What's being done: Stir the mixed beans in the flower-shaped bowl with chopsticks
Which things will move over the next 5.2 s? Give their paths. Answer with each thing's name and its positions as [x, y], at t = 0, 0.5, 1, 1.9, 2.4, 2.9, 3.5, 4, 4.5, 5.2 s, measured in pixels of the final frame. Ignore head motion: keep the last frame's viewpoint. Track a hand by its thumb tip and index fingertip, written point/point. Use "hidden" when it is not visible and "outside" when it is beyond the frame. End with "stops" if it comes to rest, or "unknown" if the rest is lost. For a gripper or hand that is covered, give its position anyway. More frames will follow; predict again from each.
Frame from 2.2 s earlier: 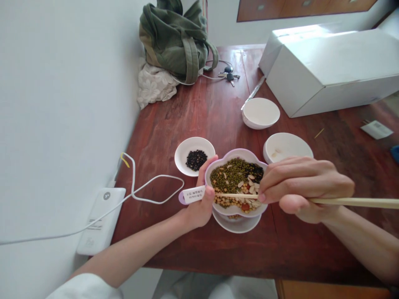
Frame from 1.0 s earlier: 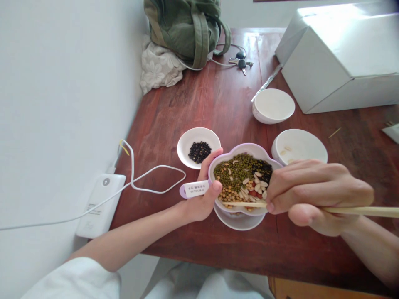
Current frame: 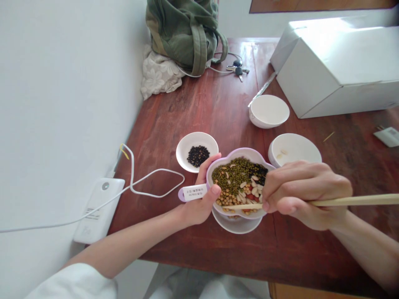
pair of wooden chopsticks: [313, 203] [319, 201] [318, 199] [318, 201] [319, 197] [318, 196] [317, 201] [315, 201] [315, 200] [313, 194]
right hand: [277, 209]/[270, 216] [290, 201]/[282, 215] [284, 200]/[280, 213] [272, 199]/[274, 211] [276, 193]/[279, 209] [276, 186]/[287, 212] [269, 192]/[281, 214] [266, 196]/[274, 213] [280, 214]/[274, 215] [296, 226]/[279, 217]

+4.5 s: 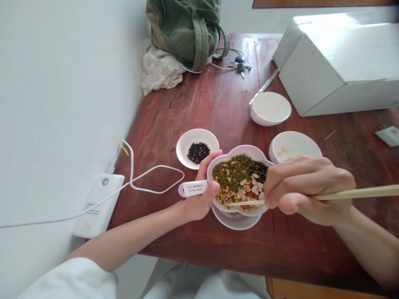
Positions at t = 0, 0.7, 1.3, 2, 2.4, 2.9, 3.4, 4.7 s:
right hand: [279, 211]/[273, 212] [295, 223]/[278, 214] [292, 217]/[279, 212] [277, 211]/[275, 208] [273, 204]/[277, 209] [292, 210]/[283, 216] [276, 212]/[279, 214] [275, 209]/[278, 214]

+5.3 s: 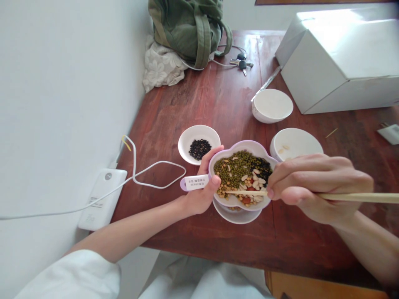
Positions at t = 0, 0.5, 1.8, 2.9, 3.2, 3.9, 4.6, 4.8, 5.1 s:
pair of wooden chopsticks: [319, 196] [321, 204] [309, 226] [306, 234] [306, 236] [302, 230] [302, 226] [302, 224] [301, 223]
left hand: [219, 177]/[222, 148] [219, 177]/[221, 148] [219, 178]/[224, 148] [219, 177]/[222, 148] [218, 178]/[223, 149] [220, 180]/[228, 152] [219, 180]/[227, 152] [220, 180]/[229, 154] [220, 177]/[226, 152]
right hand: [275, 192]/[277, 203] [284, 211]/[279, 210] [291, 237]/[275, 215] [302, 243]/[274, 225] [303, 245]/[272, 226] [314, 227]/[276, 222] [317, 224]/[278, 219] [322, 226]/[280, 219] [319, 221]/[280, 219]

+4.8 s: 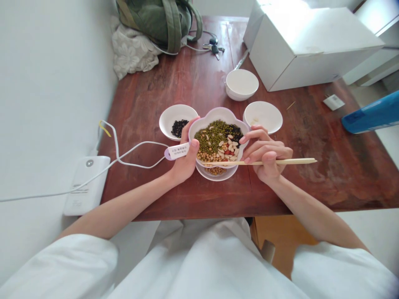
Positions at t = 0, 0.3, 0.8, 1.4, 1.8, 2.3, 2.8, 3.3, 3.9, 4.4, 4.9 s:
pair of wooden chopsticks: [260, 163] [259, 162] [258, 159] [260, 159] [260, 158] [260, 157] [260, 157] [260, 156] [266, 140] [253, 153] [242, 149]
left hand: [196, 141]/[203, 123] [196, 140]/[201, 122] [195, 141]/[200, 122] [196, 141]/[203, 123] [195, 142]/[200, 121] [195, 142]/[201, 121] [196, 142]/[201, 120] [196, 141]/[202, 122] [195, 140]/[202, 122] [195, 140]/[199, 120] [192, 137]/[195, 116]
right hand: [269, 155]/[247, 167] [267, 153]/[247, 167] [268, 149]/[246, 164] [270, 147]/[249, 164] [271, 146]/[249, 164] [273, 145]/[250, 163] [275, 143]/[249, 161] [276, 140]/[250, 161] [292, 117]/[261, 141] [267, 140]/[248, 130] [256, 137]/[242, 119]

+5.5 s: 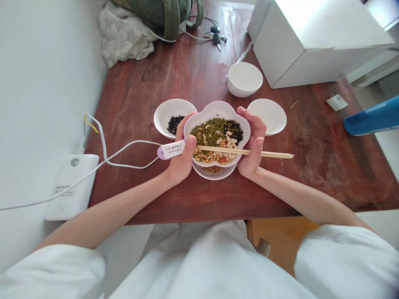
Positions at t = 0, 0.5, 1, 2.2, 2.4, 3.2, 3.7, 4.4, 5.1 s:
left hand: [192, 136]/[195, 112] [192, 134]/[204, 122] [197, 136]/[207, 124] [196, 136]/[204, 124] [200, 138]/[206, 125] [199, 137]/[199, 119] [198, 137]/[200, 119] stops
right hand: [260, 142]/[245, 118] [260, 138]/[243, 117] [263, 135]/[242, 115] [262, 134]/[242, 115] [264, 134]/[243, 116] [265, 134]/[242, 116] [264, 134]/[241, 116] stops

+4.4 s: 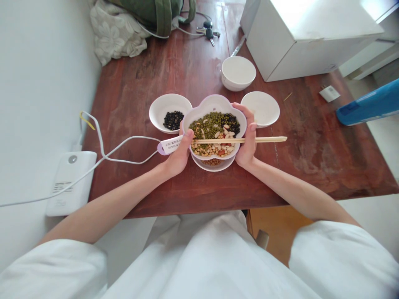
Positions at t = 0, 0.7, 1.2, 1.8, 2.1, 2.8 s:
left hand: [193, 127]/[199, 111] [191, 126]/[197, 111] [192, 126]/[198, 110] [190, 126]/[195, 111] [191, 125]/[196, 110] [187, 126]/[188, 108]
right hand: [256, 124]/[235, 107] [254, 124]/[235, 107] [254, 125]/[236, 107] [254, 124]/[236, 107] [254, 124]/[234, 107] [246, 124]/[239, 101]

